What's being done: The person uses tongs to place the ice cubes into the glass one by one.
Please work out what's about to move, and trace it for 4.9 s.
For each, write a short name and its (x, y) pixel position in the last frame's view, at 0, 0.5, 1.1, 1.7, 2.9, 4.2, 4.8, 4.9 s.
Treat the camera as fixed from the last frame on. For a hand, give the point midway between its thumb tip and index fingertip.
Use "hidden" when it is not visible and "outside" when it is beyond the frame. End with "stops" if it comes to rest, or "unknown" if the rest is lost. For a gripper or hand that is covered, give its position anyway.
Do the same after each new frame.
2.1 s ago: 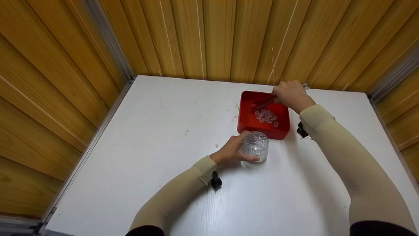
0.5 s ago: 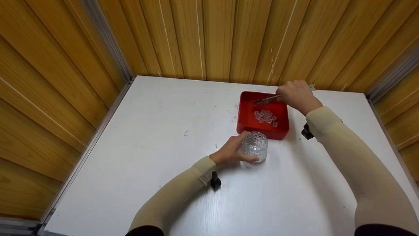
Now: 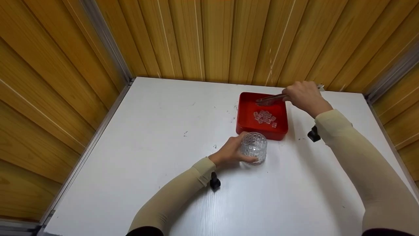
metal tongs: (281, 96) (289, 97) (292, 100) (293, 103) (291, 120) (287, 128) stops
clear ice cube: (259, 104) (261, 105) (263, 106) (262, 108) (256, 127) (253, 136) hidden hidden
right hand: (287, 102) (292, 104) (297, 107) (297, 110) (296, 127) (292, 135) stops

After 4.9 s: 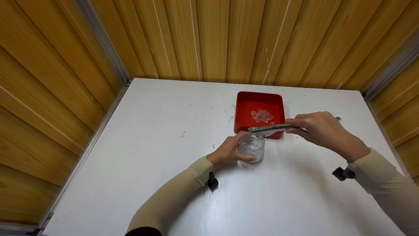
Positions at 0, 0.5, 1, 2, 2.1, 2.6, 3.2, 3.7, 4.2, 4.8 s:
metal tongs: (285, 127) (287, 121) (289, 115) (286, 110) (286, 110) (286, 111) (286, 112) (286, 112) (285, 110) (285, 107)
right hand: (290, 133) (293, 130) (295, 122) (293, 117) (293, 117) (293, 117) (292, 119) (292, 118) (291, 116) (290, 114)

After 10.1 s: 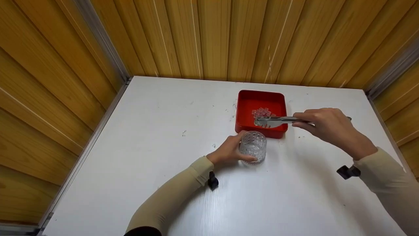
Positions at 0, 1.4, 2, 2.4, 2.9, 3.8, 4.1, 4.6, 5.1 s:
metal tongs: (293, 119) (286, 129) (283, 132) (283, 131) (284, 129) (287, 119) (287, 115) (287, 109) (287, 104)
clear ice cube: (257, 123) (251, 133) (249, 137) hidden hidden hidden hidden hidden hidden
right hand: (298, 127) (290, 136) (286, 139) (287, 138) (288, 136) (291, 125) (291, 122) (292, 116) (291, 110)

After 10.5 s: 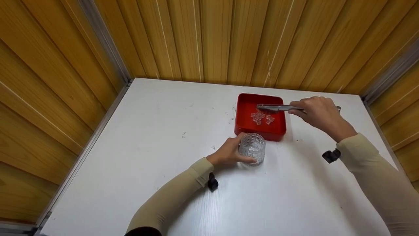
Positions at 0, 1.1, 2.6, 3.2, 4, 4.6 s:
metal tongs: (290, 108) (289, 129) (283, 134) (283, 134) (285, 124) (282, 114)
clear ice cube: (259, 109) (255, 132) hidden hidden hidden hidden
right hand: (293, 113) (293, 135) (285, 140) (286, 139) (288, 129) (287, 118)

